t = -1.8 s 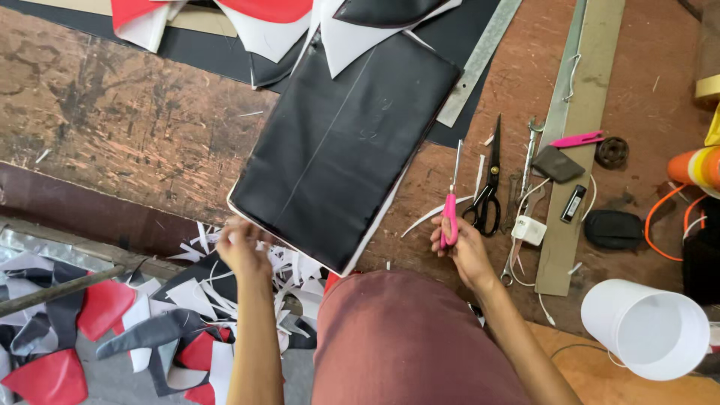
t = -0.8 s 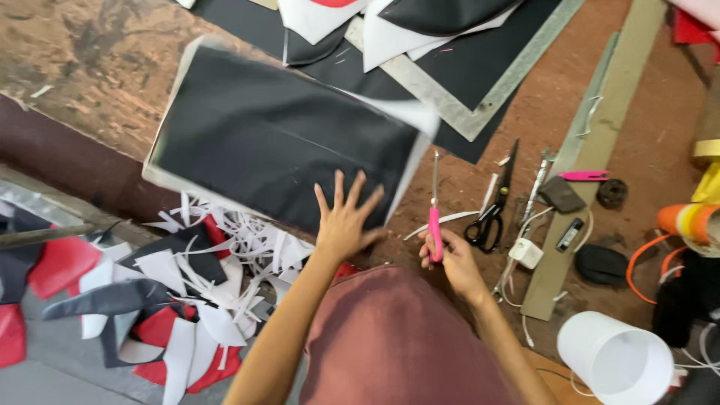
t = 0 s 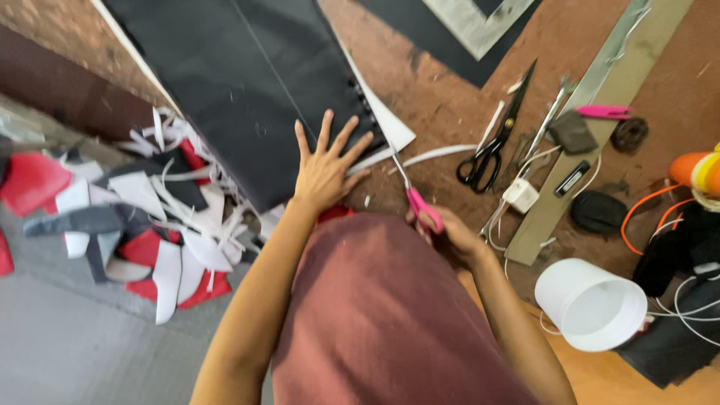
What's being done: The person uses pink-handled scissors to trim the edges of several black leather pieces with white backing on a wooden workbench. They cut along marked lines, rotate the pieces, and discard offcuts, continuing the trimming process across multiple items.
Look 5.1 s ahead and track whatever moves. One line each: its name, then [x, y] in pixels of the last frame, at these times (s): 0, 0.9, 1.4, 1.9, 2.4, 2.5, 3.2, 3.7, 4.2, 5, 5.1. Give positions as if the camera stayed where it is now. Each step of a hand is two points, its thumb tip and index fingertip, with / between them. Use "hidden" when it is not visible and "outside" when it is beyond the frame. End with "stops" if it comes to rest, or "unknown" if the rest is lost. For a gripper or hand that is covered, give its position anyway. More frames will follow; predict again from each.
pink-handled scissors: [413, 196] [404, 188] [399, 180] [396, 186] [403, 194] [399, 189] [395, 180] [390, 166] [384, 159] [378, 139] [378, 136]
black leather panel with white backing: [257, 73] [263, 94] [255, 86] [259, 85] [260, 97] [260, 93] [262, 90] [260, 88] [261, 90] [270, 98] [271, 95]
left hand: [370, 173]/[370, 135] [368, 183]/[367, 145] [357, 179]/[363, 154] [354, 180]/[361, 154] [358, 180]/[361, 153] [359, 181]/[362, 153] [359, 180]/[364, 154] [356, 185]/[364, 160] [356, 196]/[365, 172] [353, 223]/[366, 199] [352, 225]/[365, 201]
right hand: [423, 214]/[412, 222] [408, 198]/[400, 207] [406, 196]/[398, 206] [406, 199]/[394, 211] [415, 211]/[402, 223] [410, 208]/[398, 220] [401, 195]/[394, 208] [393, 182]/[385, 195] [386, 171]/[386, 185] [381, 151]/[376, 168] [381, 150]/[377, 167]

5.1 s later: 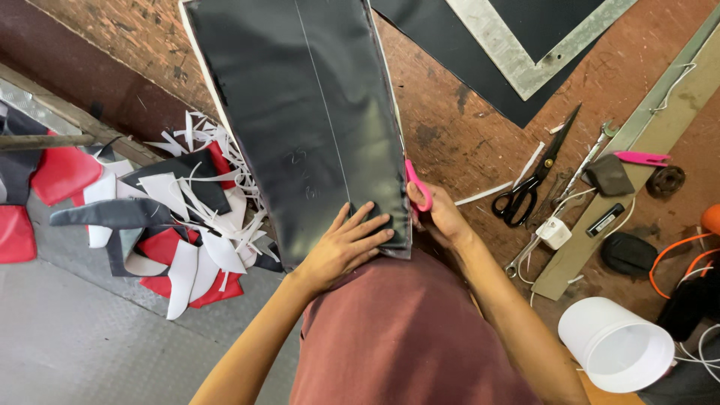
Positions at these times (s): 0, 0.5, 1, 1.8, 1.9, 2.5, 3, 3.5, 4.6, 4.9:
pink-handled scissors: [409, 169] [412, 153] [410, 154] [411, 139] [412, 139] [405, 105] [409, 95] [421, 143] [438, 162] [423, 160]
black leather panel with white backing: [309, 121] [319, 122] [322, 122] [327, 124] [329, 131] [327, 134] [326, 138] [332, 141] [321, 142] [321, 143]
left hand: [376, 257]/[393, 233] [376, 262]/[394, 239] [375, 263]/[391, 242] [372, 266]/[390, 247] [372, 267]/[390, 248] [370, 269]/[386, 255] [368, 269]/[384, 253] [361, 266]/[379, 249] [340, 117]/[336, 76] [365, 56]/[354, 10]
right hand: [412, 183]/[405, 198] [418, 171]/[401, 179] [414, 166]/[395, 170] [411, 148]/[399, 164] [412, 145]/[399, 158] [407, 116]/[404, 135] [413, 108]/[409, 127] [428, 152]/[419, 168] [447, 178]/[429, 190] [436, 179]/[420, 190]

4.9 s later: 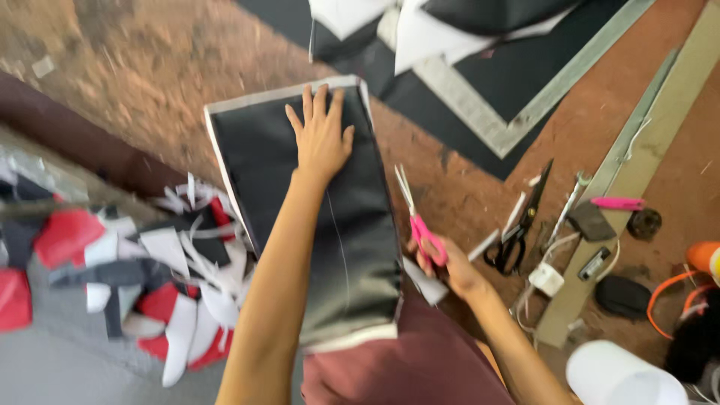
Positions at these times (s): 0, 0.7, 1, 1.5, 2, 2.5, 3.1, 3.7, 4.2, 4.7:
pink-handled scissors: [416, 222] [495, 214] [489, 221] [547, 225] [492, 249] [500, 256] [505, 261] [489, 258] [509, 224] [566, 235]
black leather panel with white backing: [318, 214] [430, 224] [436, 332] [582, 301] [556, 328] [554, 343] [515, 330] [499, 322] [428, 285] [328, 100]
left hand: [354, 134]/[341, 98] [494, 128]/[502, 46] [449, 271]/[474, 216] [513, 224]/[481, 155] [547, 298]/[580, 287] [564, 307]/[596, 279] [545, 306]/[569, 258] [524, 310]/[546, 263] [379, 283]/[382, 221] [467, 178]/[498, 165]
right hand: [430, 240]/[415, 249] [501, 221]/[476, 210] [484, 279]/[477, 212] [547, 277]/[548, 211] [504, 293]/[485, 233] [501, 292]/[488, 243] [502, 299]/[486, 269] [488, 301]/[474, 280] [507, 273]/[470, 259] [566, 269]/[524, 255]

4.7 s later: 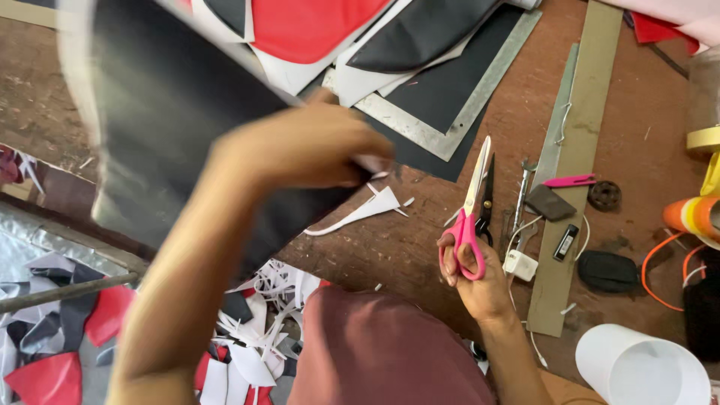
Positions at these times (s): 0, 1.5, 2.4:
pink-handled scissors: [467, 219] [410, 262] [404, 259]
black leather panel with white backing: [208, 141] [290, 204] [288, 212]
left hand: [340, 180]/[363, 166] [371, 249]/[382, 228] [372, 261]/[383, 241]
right hand: [471, 248]/[443, 247] [421, 276]/[406, 290] [413, 274]/[401, 287]

